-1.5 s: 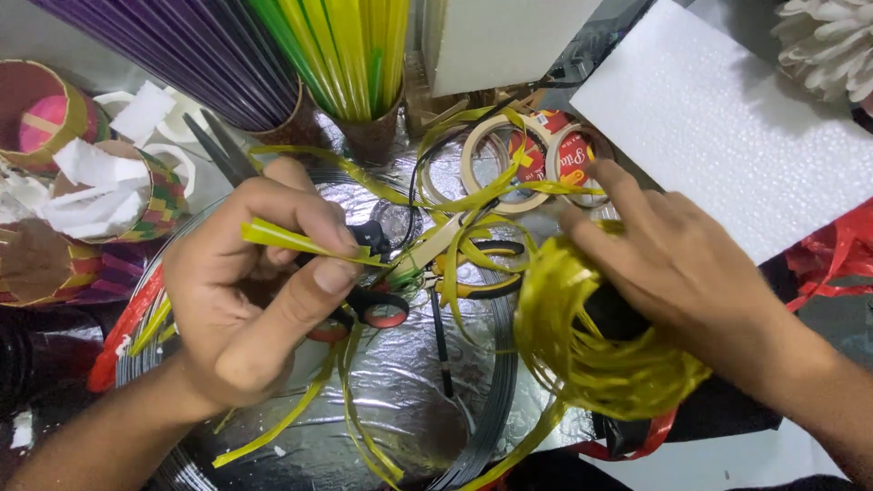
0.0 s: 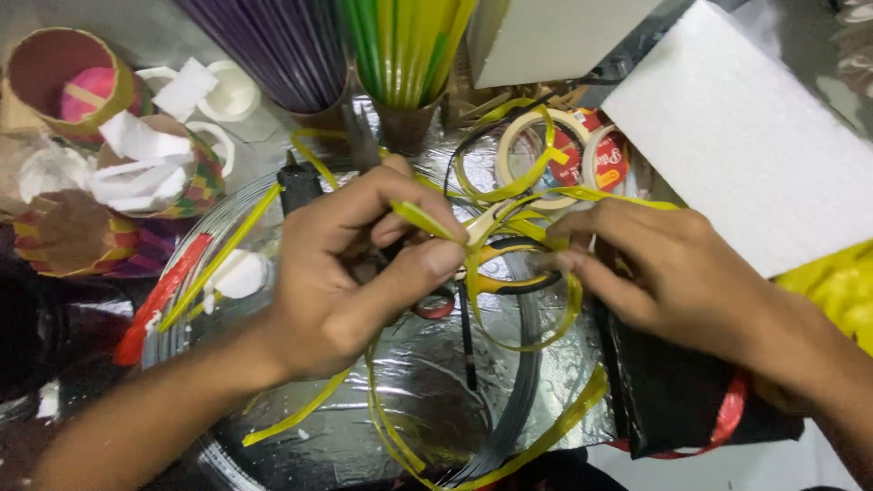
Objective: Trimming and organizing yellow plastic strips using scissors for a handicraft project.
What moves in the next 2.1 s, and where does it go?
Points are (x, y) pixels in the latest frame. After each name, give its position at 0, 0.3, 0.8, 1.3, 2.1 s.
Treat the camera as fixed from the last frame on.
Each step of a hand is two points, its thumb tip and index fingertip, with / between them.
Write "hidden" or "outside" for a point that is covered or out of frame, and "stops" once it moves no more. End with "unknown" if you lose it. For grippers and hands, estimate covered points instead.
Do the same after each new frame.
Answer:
scissors with black and red handles: (416, 273) (405, 273) (442, 264) (537, 211) (545, 270)
short yellow plastic strip: (430, 224) (416, 196) (417, 227) (388, 181) (426, 174)
left hand: (454, 252)/(455, 236) (437, 217)/(444, 218) (437, 246)/(443, 229) (422, 204)/(425, 187) (440, 202)/(443, 183)
right hand: (559, 268)/(552, 243) (472, 280)/(465, 232) (440, 272)/(439, 237) (519, 256)/(521, 194) (532, 316)/(534, 208)

